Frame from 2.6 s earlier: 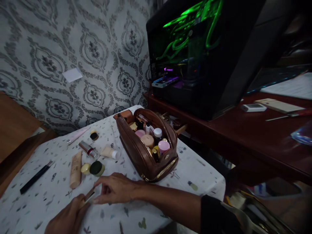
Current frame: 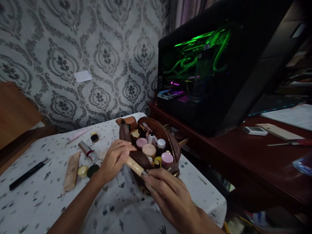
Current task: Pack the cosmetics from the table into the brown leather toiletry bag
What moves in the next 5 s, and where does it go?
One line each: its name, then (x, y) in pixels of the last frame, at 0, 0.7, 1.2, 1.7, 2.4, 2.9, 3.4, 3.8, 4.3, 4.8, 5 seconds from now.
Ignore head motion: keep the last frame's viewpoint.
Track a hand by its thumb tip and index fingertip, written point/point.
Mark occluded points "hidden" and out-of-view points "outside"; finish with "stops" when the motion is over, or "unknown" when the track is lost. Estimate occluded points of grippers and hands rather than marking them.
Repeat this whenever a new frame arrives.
slim beige concealer tube with silver cap: (136, 168) (145, 159) (144, 157) (157, 125) (146, 131) stops
left hand: (129, 150)/(138, 151) (132, 161)/(138, 150) (131, 160)/(138, 151) (133, 159)/(135, 150) (133, 160)/(135, 151) (133, 161)/(134, 151) (133, 161)/(135, 150) (132, 160)/(136, 149) (130, 160)/(137, 147) (132, 159)/(137, 148) (131, 162)/(135, 146)
right hand: (153, 185)/(143, 179) (149, 160)/(147, 155) (146, 160)/(145, 155) (161, 120)/(163, 124) (142, 125)/(147, 124) (143, 124)/(144, 123) (146, 125)/(145, 127) (149, 121)/(148, 124) (165, 144)/(157, 146) (150, 188)/(138, 169) (140, 188)/(127, 175)

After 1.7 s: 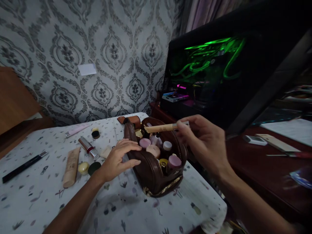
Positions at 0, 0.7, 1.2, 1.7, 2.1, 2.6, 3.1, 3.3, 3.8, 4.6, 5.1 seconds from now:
slim beige concealer tube with silver cap: (166, 127) (150, 131) stops
left hand: (141, 161)/(142, 151) (142, 162)/(142, 151) (141, 162)/(141, 151) (141, 162)/(142, 151) (140, 161)/(143, 150) (137, 161)/(144, 148) (139, 160)/(145, 149) (138, 163)/(143, 146) (73, 152)/(76, 145) (68, 142)/(70, 137) (39, 165)/(37, 158)
right hand: (177, 123)/(177, 127) (148, 125)/(153, 124) (149, 125)/(150, 124) (152, 125)/(150, 127) (156, 122)/(155, 125) (178, 148)/(168, 149) (158, 191)/(148, 172) (147, 191)/(136, 176) (122, 194)/(114, 194) (108, 178)/(104, 178) (107, 179)/(104, 181)

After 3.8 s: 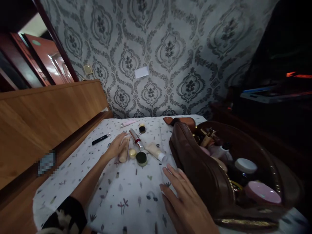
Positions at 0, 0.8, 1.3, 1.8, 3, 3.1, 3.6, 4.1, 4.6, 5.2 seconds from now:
black makeup pencil: (101, 139) (101, 139) (101, 140) (103, 145) (111, 153) (112, 153) (116, 155) (113, 158) (113, 158) (126, 134)
left hand: (127, 140)/(129, 134) (123, 131)/(124, 128) (107, 142)/(106, 137) (106, 145)/(106, 146) (110, 153)/(107, 152) (111, 153)/(108, 153) (116, 155)/(112, 154) (124, 136)/(123, 135) (125, 138)/(126, 134) (129, 136)/(130, 135)
right hand: (169, 192)/(160, 188) (153, 172)/(148, 170) (151, 172)/(148, 173) (151, 173)/(147, 174) (147, 187)/(148, 185) (147, 188)/(148, 185) (146, 190)/(146, 187) (147, 184)/(144, 186) (151, 181)/(145, 183) unknown

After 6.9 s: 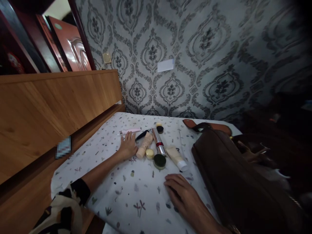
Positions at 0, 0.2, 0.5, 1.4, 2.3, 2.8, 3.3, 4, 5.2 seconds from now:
pink squeeze tube: (130, 132) (133, 132) (134, 131) (125, 147) (131, 169) (164, 191) (160, 200) (163, 194) (211, 201)
left hand: (135, 145)/(134, 133) (134, 132)/(131, 124) (130, 136)/(128, 132) (125, 155)/(124, 143) (126, 180)/(128, 169) (155, 210)/(160, 199) (160, 213)/(155, 189) (158, 196)/(157, 189) unknown
right hand: (169, 185)/(161, 186) (169, 185)/(162, 187) (169, 185)/(162, 187) (167, 188)/(163, 192) (167, 190)/(164, 194) (170, 194)/(160, 181) (160, 200)/(159, 195) (163, 202)/(164, 191) (198, 215)/(214, 173)

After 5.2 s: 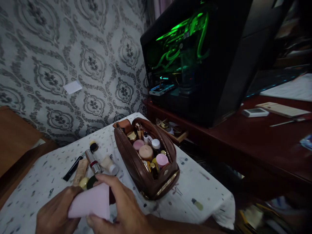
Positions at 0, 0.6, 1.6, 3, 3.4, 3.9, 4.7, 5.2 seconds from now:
pink squeeze tube: (91, 203) (145, 127) (134, 122) (130, 138) (129, 138) (129, 135) (129, 132) (129, 132)
right hand: (87, 226)/(94, 175) (153, 116)/(151, 107) (133, 117)/(131, 114) (134, 132)/(128, 135) (132, 130)/(125, 132) unknown

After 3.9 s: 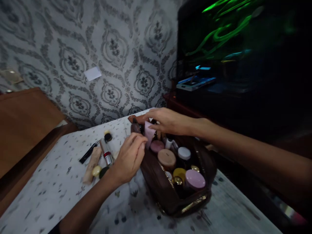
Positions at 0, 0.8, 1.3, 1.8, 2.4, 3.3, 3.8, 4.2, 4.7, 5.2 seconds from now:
black makeup pencil: (88, 153) (88, 153) (88, 153) (88, 153) (88, 153) (88, 153) (88, 153) (81, 160) (72, 165) (57, 172)
peach foundation tube: (92, 164) (92, 164) (92, 164) (92, 164) (88, 164) (79, 164) (59, 178) (47, 192) (38, 204) (38, 204)
left hand: (143, 145)/(150, 144) (127, 155)/(129, 140) (93, 153)/(92, 146) (89, 160)/(92, 158) (108, 151)/(108, 148) (94, 161)/(99, 157) (81, 174)/(90, 160) (77, 177)/(82, 166) (76, 166)/(80, 168) (96, 161)/(104, 153)

